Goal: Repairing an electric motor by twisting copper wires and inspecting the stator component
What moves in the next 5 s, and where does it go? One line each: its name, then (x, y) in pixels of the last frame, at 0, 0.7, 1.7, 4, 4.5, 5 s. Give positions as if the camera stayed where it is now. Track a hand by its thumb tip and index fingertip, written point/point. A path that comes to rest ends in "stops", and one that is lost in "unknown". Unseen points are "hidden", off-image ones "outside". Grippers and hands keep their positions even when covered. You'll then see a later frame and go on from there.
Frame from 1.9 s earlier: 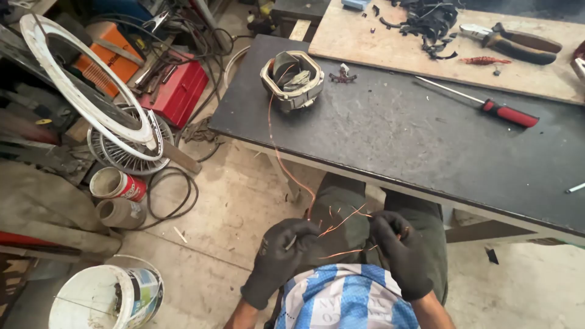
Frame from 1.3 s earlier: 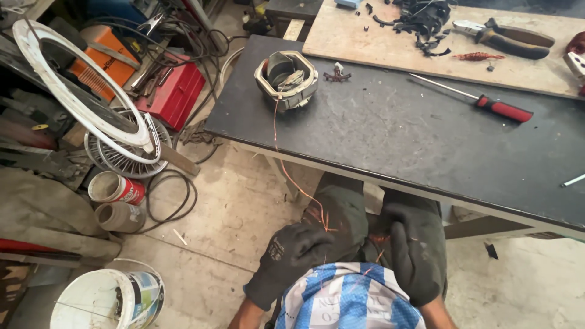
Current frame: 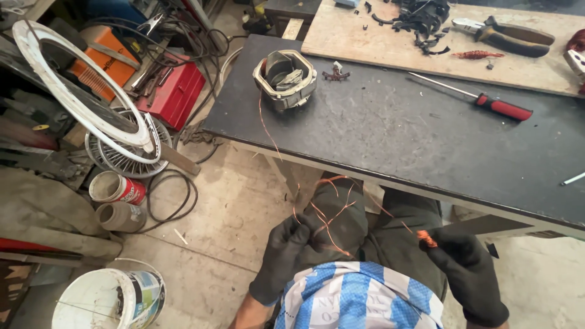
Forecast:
twisted copper wire bundle with trailing strand: (426, 239) (447, 272) (359, 194) outside (502, 286) (581, 271)
left hand: (307, 227)/(310, 233) (317, 227)/(321, 229) (340, 242)/(335, 248) (348, 224)/(334, 199) (326, 252)/(305, 202) (332, 256)/(304, 205)
right hand: (430, 252)/(432, 240) (430, 266)/(424, 264) (354, 198)/(335, 193) (583, 274)/(570, 286) unknown

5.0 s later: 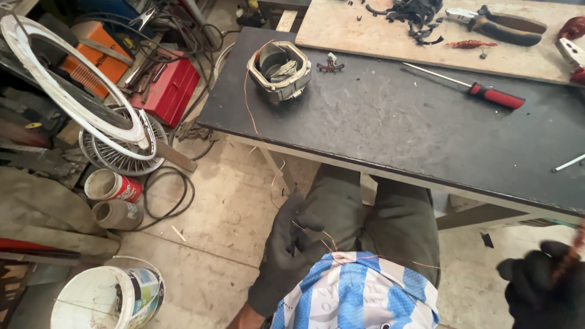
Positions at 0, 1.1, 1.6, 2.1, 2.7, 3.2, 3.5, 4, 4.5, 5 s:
twisted copper wire bundle with trailing strand: (570, 254) (547, 235) (499, 288) (462, 260) (416, 225) (409, 246) (397, 255) (368, 230) (382, 217) (357, 297)
left hand: (328, 244)/(300, 195) (280, 212)/(276, 190) (208, 190)/(202, 181) (148, 180)/(145, 173) (333, 241)/(336, 216) (370, 255)/(375, 257) (371, 251)/(371, 262) (361, 245)/(363, 246) (359, 259)/(380, 255) (357, 248)/(371, 251)

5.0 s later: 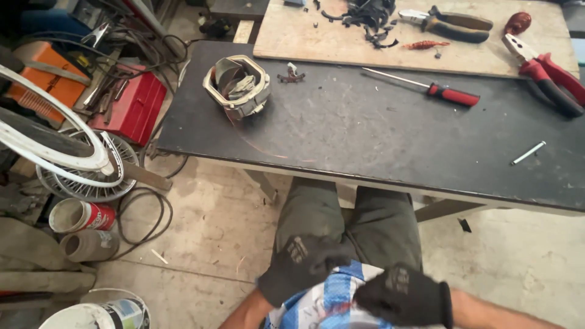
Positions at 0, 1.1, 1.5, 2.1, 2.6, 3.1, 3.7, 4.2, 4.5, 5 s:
twisted copper wire bundle with trailing strand: (340, 308) (359, 309) (407, 195) (488, 194) (569, 194) (378, 231) (378, 279) (358, 233) (375, 264) (365, 250)
left hand: (336, 257)/(350, 258) (334, 262)/(346, 250) (337, 247)/(337, 235) (247, 221)/(237, 237) (253, 234)/(241, 195) (388, 255)/(395, 233) (374, 259)/(394, 258) (347, 270)/(366, 254) (358, 259)/(386, 256) (362, 270)/(368, 271)
right hand: (363, 303)/(371, 310) (388, 314)/(375, 300) (432, 213)/(421, 219) unknown

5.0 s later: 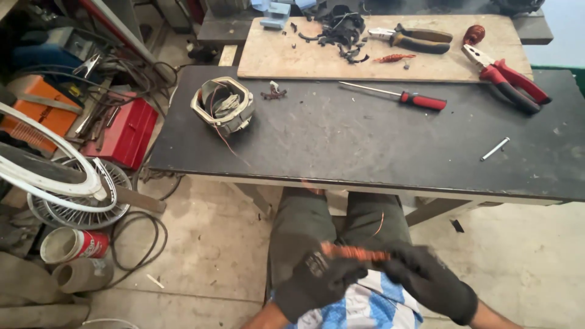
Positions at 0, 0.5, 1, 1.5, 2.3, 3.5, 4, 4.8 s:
twisted copper wire bundle with trailing strand: (356, 253) (362, 264) (354, 292) (455, 205) (543, 193) (435, 201) (360, 245) (341, 238)
left hand: (354, 272)/(360, 273) (359, 272)/(364, 261) (337, 261)/(352, 256) (330, 259)/(343, 255) (318, 266)/(315, 265) (242, 218)/(226, 212) (344, 239)/(344, 237) (337, 242)/(332, 238)
right hand: (384, 262)/(376, 262) (381, 268)/(382, 286) (379, 280)/(365, 282) (442, 227)/(435, 235) (510, 216)/(509, 228) (447, 217)/(426, 209) (362, 249)/(350, 241) (351, 243)/(344, 239)

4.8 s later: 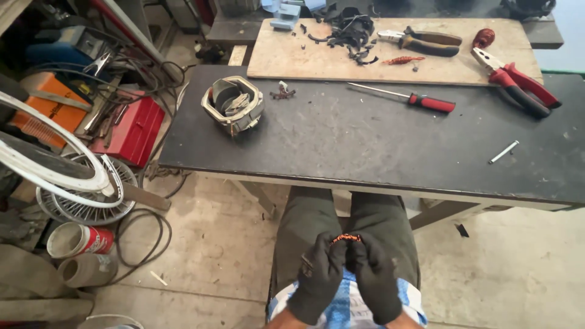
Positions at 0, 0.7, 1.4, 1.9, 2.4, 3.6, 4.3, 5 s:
twisted copper wire bundle with trailing strand: (346, 239) (335, 233) (311, 227) (315, 239) (340, 228) (336, 240) (345, 226) (354, 247)
left hand: (341, 243)/(336, 239) (326, 227)/(342, 224) (307, 208)/(317, 228) (302, 217)/(319, 250) (330, 219)/(345, 211) (340, 244)/(341, 230) (370, 255)/(355, 217) (349, 242)/(360, 237)
right hand: (356, 244)/(349, 240) (337, 249)/(344, 271) (358, 247)/(355, 260) (354, 255)/(355, 268) (345, 253)/(349, 221) (353, 257)/(342, 234) (355, 237)/(353, 223) (358, 244)/(366, 262)

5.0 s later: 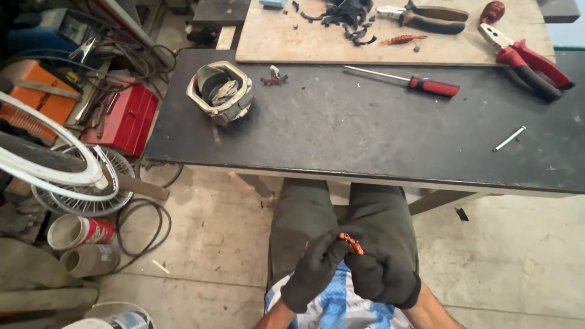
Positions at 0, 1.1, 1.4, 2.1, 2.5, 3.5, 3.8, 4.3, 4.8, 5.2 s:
twisted copper wire bundle with trailing strand: (351, 243) (343, 238) (341, 242) (334, 235) (340, 241) (339, 237) (353, 246) (358, 275) (361, 260) (354, 242)
left hand: (345, 240)/(357, 233) (342, 242)/(347, 232) (339, 238)/(345, 246) (338, 239)/(343, 235) (338, 242)/(349, 235) (338, 243)/(339, 233) (357, 254)/(343, 240) (350, 275)/(347, 292) (350, 273)/(341, 282) (339, 244)/(347, 263)
right hand: (355, 238)/(364, 257) (351, 249)/(357, 260) (343, 251)/(352, 261) (343, 250)/(332, 237) (350, 250)/(365, 269) (352, 239)/(346, 227) (352, 249)/(350, 255) (365, 259)/(354, 262) (363, 268)/(360, 269) (360, 246)/(353, 253)

